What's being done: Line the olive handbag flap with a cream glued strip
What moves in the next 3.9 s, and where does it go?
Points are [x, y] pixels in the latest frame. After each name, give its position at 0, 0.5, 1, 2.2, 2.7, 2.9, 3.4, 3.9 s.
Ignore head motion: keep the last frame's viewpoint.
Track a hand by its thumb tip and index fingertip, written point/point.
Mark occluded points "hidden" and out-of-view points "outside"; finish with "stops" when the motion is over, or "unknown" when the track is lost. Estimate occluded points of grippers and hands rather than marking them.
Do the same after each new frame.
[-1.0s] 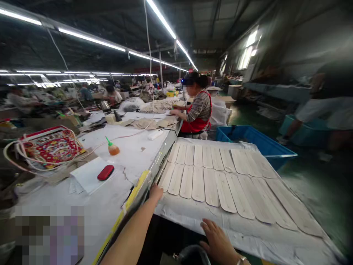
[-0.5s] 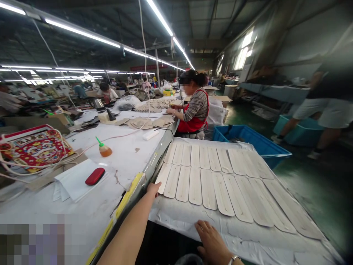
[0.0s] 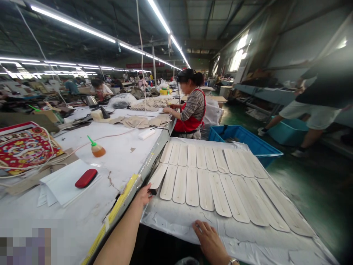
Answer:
cream rounded lining strip: [158, 176] [163, 183] [152, 171] outside outside outside outside outside
left hand: [151, 183]/[153, 186] [157, 194]/[156, 192] [150, 179]/[152, 178] unknown
right hand: [204, 240]/[192, 225] [205, 236]/[192, 225] [203, 240]/[192, 224] outside outside outside outside outside

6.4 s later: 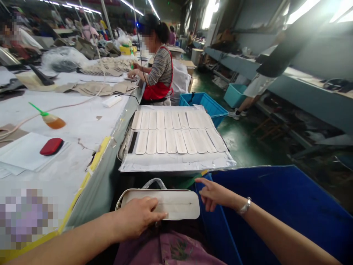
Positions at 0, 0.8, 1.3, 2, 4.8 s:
olive handbag: [157, 206] [159, 204] [162, 200] [160, 204] [160, 206]
left hand: [151, 224]/[167, 216] [149, 226]/[165, 223] [152, 228]/[166, 220] [153, 226]/[157, 227] [122, 203]/[118, 214]
right hand: [195, 193]/[191, 182] [186, 198]/[183, 199] [187, 188]/[192, 190] [193, 193]/[193, 190] unknown

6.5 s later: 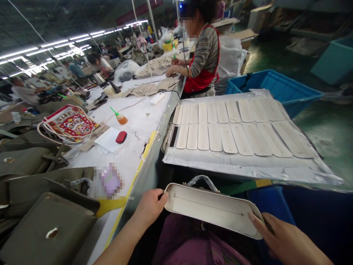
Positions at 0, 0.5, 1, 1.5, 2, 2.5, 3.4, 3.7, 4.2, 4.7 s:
cream rounded lining strip: [212, 211] [212, 208] [213, 209] [212, 207] [211, 208] [213, 208] [203, 209] [198, 207] stops
olive handbag: [211, 212] [211, 210] [211, 211] [210, 209] [210, 210] [211, 211] [203, 211] [199, 209] stops
left hand: [168, 192]/[163, 204] [167, 190]/[165, 200] [168, 189]/[161, 203] [167, 191]/[166, 201] [166, 187]/[167, 195] [172, 190]/[169, 197] [178, 196]/[172, 187] [232, 238]/[240, 223] [237, 253]/[238, 223] [241, 263]/[239, 224]

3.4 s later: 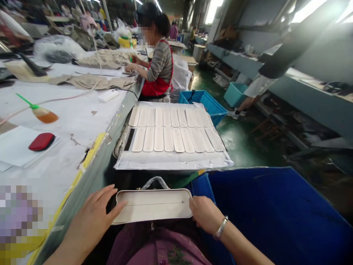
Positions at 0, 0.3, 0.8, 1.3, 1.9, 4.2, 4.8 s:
left hand: [127, 201]/[122, 193] [175, 222]/[181, 207] [178, 233]/[181, 208] [180, 240]/[181, 209] [175, 231]/[181, 210] [120, 205]/[114, 205] [165, 193]/[171, 196]
right hand: [191, 201]/[193, 211] [190, 204]/[192, 211] [196, 194]/[187, 212] [192, 198]/[190, 213] [189, 202]/[192, 214] [183, 196]/[187, 199] [181, 191]/[178, 193]

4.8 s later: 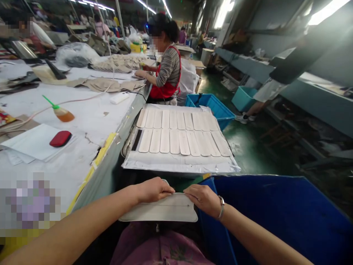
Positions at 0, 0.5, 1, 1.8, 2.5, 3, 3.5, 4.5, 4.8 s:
olive handbag: [160, 213] [163, 215] [163, 213] [164, 207] [158, 203] [152, 207] [154, 215] [160, 212] [160, 212]
left hand: [171, 195]/[177, 198] [171, 199]/[177, 197] [170, 200]/[176, 200] [165, 201]/[173, 199] [137, 196]/[149, 194] [128, 199]/[142, 192] [144, 209]/[145, 193] [174, 224]/[177, 223] [175, 222]/[175, 224]
right hand: [186, 194]/[183, 196] [188, 200]/[183, 199] [188, 203]/[183, 201] [178, 197]/[176, 194] [156, 192]/[149, 191] [140, 191]/[136, 192] [176, 191]/[172, 179] [194, 225]/[190, 223] [195, 223]/[190, 222]

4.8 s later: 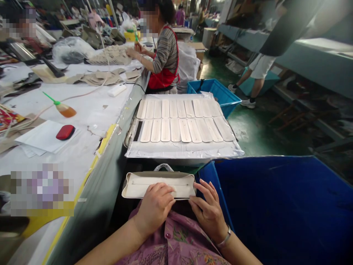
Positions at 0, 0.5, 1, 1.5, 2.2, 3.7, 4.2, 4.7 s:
cream rounded lining strip: [159, 186] [161, 183] [160, 184] [159, 185] [161, 185] [154, 179] hidden hidden
olive handbag: [160, 191] [163, 191] [163, 195] [160, 196] [159, 195] [151, 191] hidden hidden
left hand: [174, 199]/[175, 201] [175, 192]/[175, 191] [166, 196]/[166, 191] [160, 193]/[160, 196] [144, 192]/[144, 193] [143, 191]/[151, 177] [117, 202]/[110, 179] [56, 241]/[74, 218]
right hand: [193, 200]/[189, 200] [193, 192]/[192, 186] [187, 209]/[179, 193] [173, 208]/[168, 194] [163, 205]/[156, 193] unknown

